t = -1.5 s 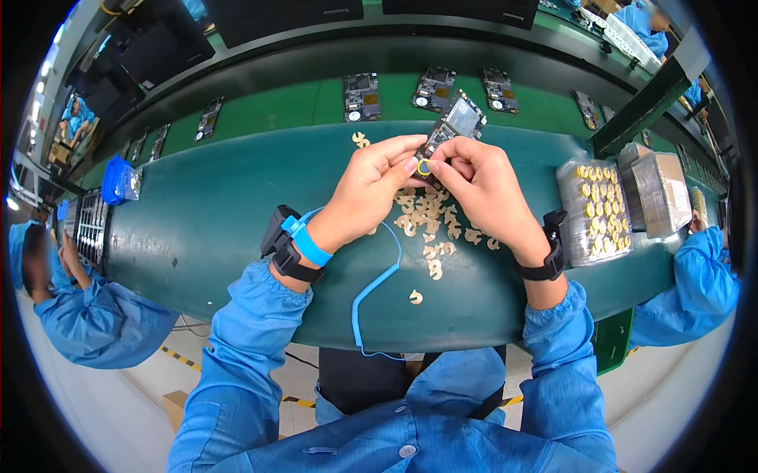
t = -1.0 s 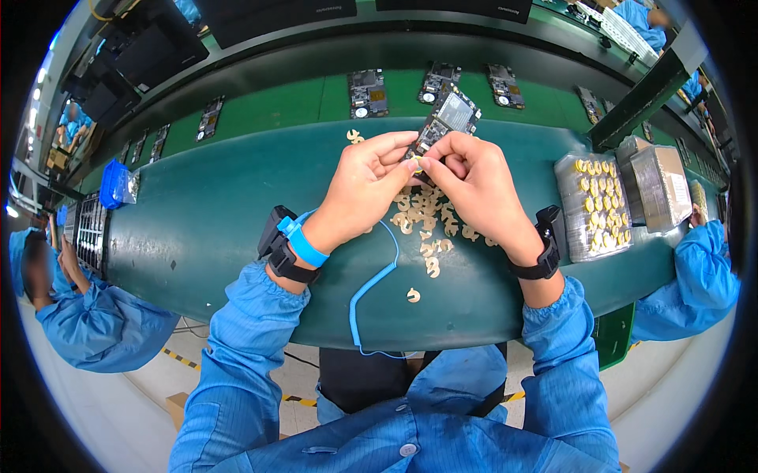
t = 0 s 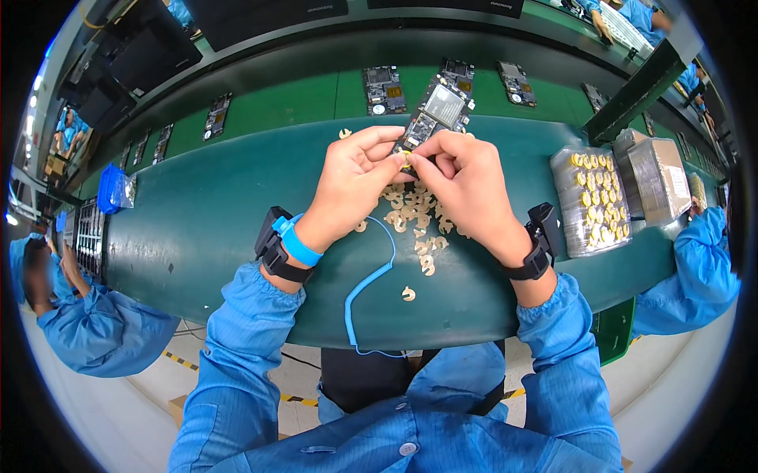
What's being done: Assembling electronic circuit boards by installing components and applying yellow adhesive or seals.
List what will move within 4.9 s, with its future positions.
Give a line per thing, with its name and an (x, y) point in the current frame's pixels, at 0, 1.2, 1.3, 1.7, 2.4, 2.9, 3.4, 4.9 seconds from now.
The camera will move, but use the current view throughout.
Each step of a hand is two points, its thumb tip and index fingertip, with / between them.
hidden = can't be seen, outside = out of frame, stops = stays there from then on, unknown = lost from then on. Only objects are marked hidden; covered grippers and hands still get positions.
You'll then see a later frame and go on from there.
black circuit board: (434, 118) (327, 87) (329, 86) (351, 88) stops
black circuit board: (384, 90) (384, 90) (384, 90) (405, 81) (397, 95) (418, 121) (414, 150) (371, 132)
yellow-rimmed coin cell: (404, 157) (312, 97) (316, 98) (337, 104) stops
yellow-rimmed coin cell: hidden hidden hidden hidden hidden (600, 183) (587, 151) (410, 138)
left hand: (403, 156)/(410, 130) (319, 103)/(306, 85) (331, 110)/(317, 86) (356, 120)/(354, 99) (376, 127)/(381, 109) (382, 135)/(386, 109) (391, 151)/(409, 143) (397, 142)/(401, 141)
right hand: (421, 158)/(426, 157) (435, 128)/(436, 121) (430, 116)/(433, 107) (424, 91)/(435, 56) (505, 152)/(511, 147) (601, 188)/(605, 184) (597, 154)/(588, 155) (423, 143)/(421, 137)

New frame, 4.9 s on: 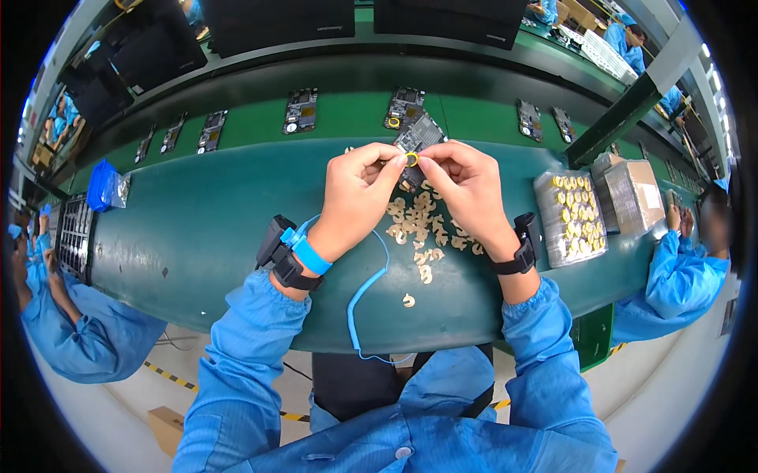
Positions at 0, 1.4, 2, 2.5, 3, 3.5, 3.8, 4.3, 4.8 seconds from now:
black circuit board: (418, 144) (426, 166) (420, 155) (423, 149) (420, 171) (412, 143) (434, 148) (430, 149) (441, 150)
yellow-rimmed coin cell: (411, 158) (417, 164) (410, 163) (414, 159) (412, 171) (430, 155) (446, 144) (419, 168) (416, 171)
left hand: (400, 161)/(403, 161) (404, 166)/(409, 166) (400, 159)/(413, 160) (406, 167)/(412, 154) (391, 157)/(404, 142) (368, 142)/(379, 125) (389, 152)/(406, 148) (395, 158)/(412, 154) (404, 163)/(419, 158)
right hand: (423, 163)/(421, 158) (425, 169)/(430, 164) (420, 172)/(424, 159) (423, 163)/(426, 161) (421, 169)/(424, 169) (437, 155)/(434, 155) (450, 145)/(446, 146) (431, 166)/(434, 164) (425, 170)/(430, 167)

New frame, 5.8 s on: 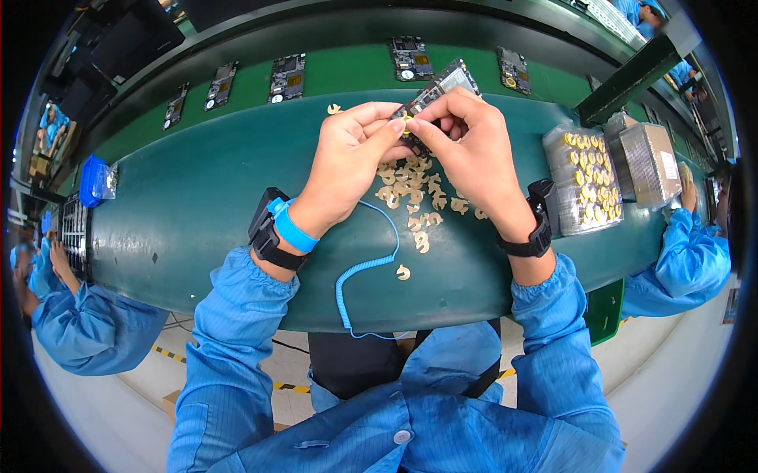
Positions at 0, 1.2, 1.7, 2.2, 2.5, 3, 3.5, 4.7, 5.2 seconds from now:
black circuit board: (436, 104) (429, 96) (426, 84) (423, 65) (429, 55) stops
black circuit board: (411, 59) (411, 59) (411, 59) (411, 59) (456, 57) (469, 53) (459, 122) (353, 82) (364, 72)
yellow-rimmed coin cell: (406, 123) (464, 118) (333, 100) (357, 96) (469, 71) stops
left hand: (402, 122)/(413, 111) (394, 112)/(404, 103) (390, 108)/(395, 96) (366, 105)/(360, 89) (379, 113)/(377, 100) (401, 127)/(408, 122) (422, 139)/(427, 133) (400, 120)/(408, 119) (386, 115)/(390, 114)
right hand: (418, 125)/(425, 122) (428, 109)/(436, 107) (416, 112)/(416, 117) (423, 79)/(444, 97) (463, 49)/(475, 47) (466, 64)/(484, 34) (444, 126)/(471, 81) (415, 108)/(411, 98) (408, 116)/(405, 112)

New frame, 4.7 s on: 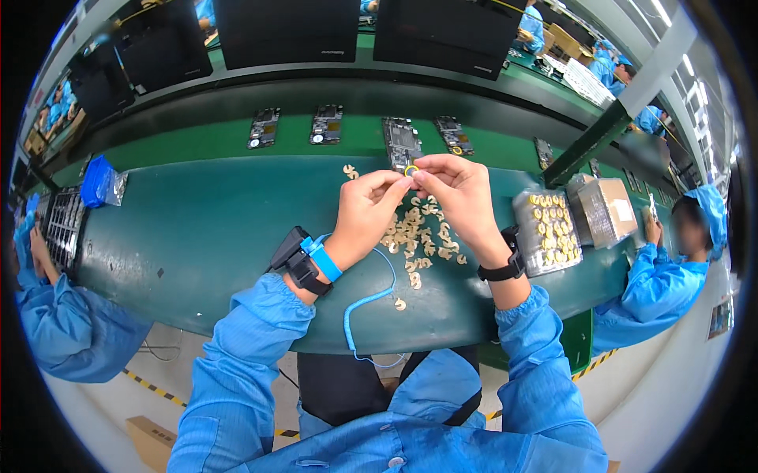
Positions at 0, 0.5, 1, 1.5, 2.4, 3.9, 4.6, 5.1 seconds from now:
black circuit board: (404, 150) (405, 146) (412, 153) (402, 154) (413, 168) (427, 165) (424, 164) (420, 165)
yellow-rimmed coin cell: (411, 171) (401, 176) (409, 174) (394, 166) (408, 183) (405, 185) stops
left hand: (407, 182)/(411, 182) (395, 177)/(397, 177) (398, 182)/(403, 177) (389, 165)/(395, 165) (402, 178)/(407, 180) (398, 179)/(405, 166) (402, 181)/(405, 163) (397, 178)/(400, 161)
right hand: (419, 174)/(416, 166) (413, 180)/(409, 177) (411, 184)/(412, 183) (428, 187)/(438, 199) (418, 184)/(416, 173) (413, 184)/(415, 187) (412, 185)/(416, 190) (410, 185)/(412, 185)

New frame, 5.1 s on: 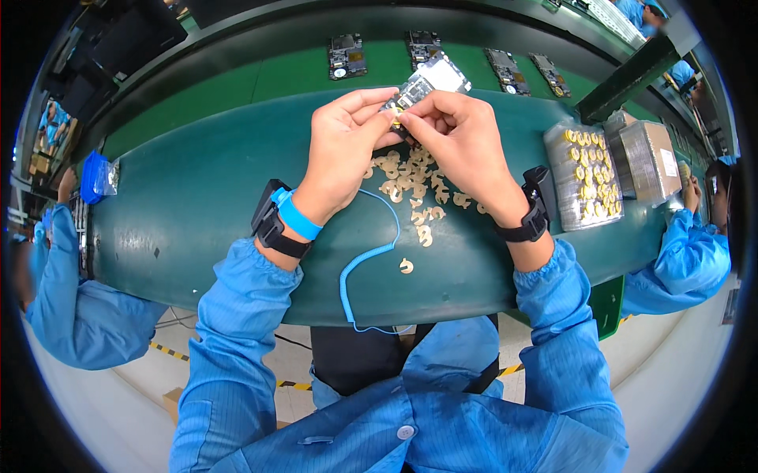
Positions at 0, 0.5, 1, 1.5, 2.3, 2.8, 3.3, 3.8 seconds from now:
black circuit board: (425, 93) (423, 94) (428, 90) (419, 74) (356, 60) stops
black circuit board: (424, 48) (424, 48) (424, 48) (424, 48) (438, 48) (444, 47) (403, 74) (385, 83)
yellow-rimmed coin cell: (397, 118) (393, 117) (387, 109) (382, 102) (353, 78) stops
left hand: (393, 111)/(397, 91) (389, 109)/(393, 90) (394, 112)/(397, 88) (384, 100)/(381, 77) (352, 99)/(343, 74) (397, 113)/(404, 107) (382, 101)/(392, 90) (381, 101)/(387, 90)
right hand: (410, 119)/(413, 118) (413, 122)/(406, 112) (415, 124)/(407, 113) (419, 111)/(423, 119) (449, 50)/(458, 41) (457, 59)/(465, 52) (543, 126)/(555, 124) (580, 162)/(582, 162)

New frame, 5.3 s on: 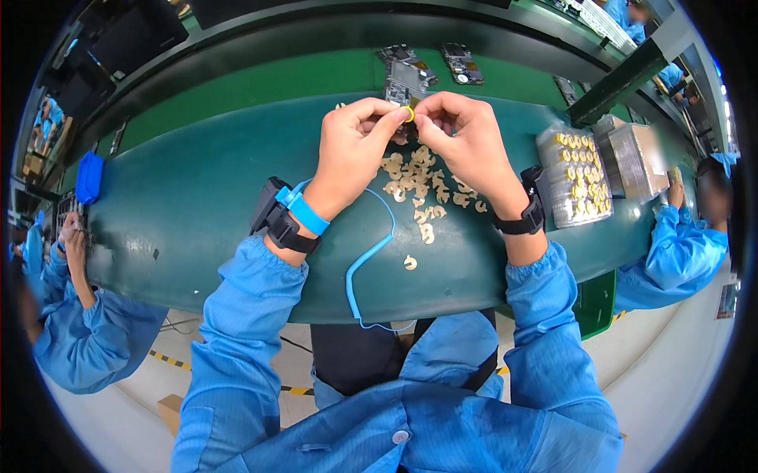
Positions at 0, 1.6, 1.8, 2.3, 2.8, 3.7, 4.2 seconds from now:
black circuit board: (407, 95) (413, 102) (417, 98) (429, 92) (435, 91) (431, 91) (427, 87)
yellow-rimmed coin cell: (407, 114) (406, 116) (427, 107) (407, 124) (408, 124) (402, 125) (398, 118)
left hand: (400, 114)/(407, 116) (399, 117)/(410, 114) (397, 112)/(400, 91) (397, 114)/(404, 92) (405, 118)/(409, 91) (401, 120)/(405, 92) (395, 114)/(397, 87)
right hand: (418, 122)/(418, 119) (418, 119)/(421, 114) (433, 107)/(432, 108) (419, 120)/(421, 120) (419, 121)/(424, 119) (414, 122)/(419, 120) (419, 117)/(419, 107)

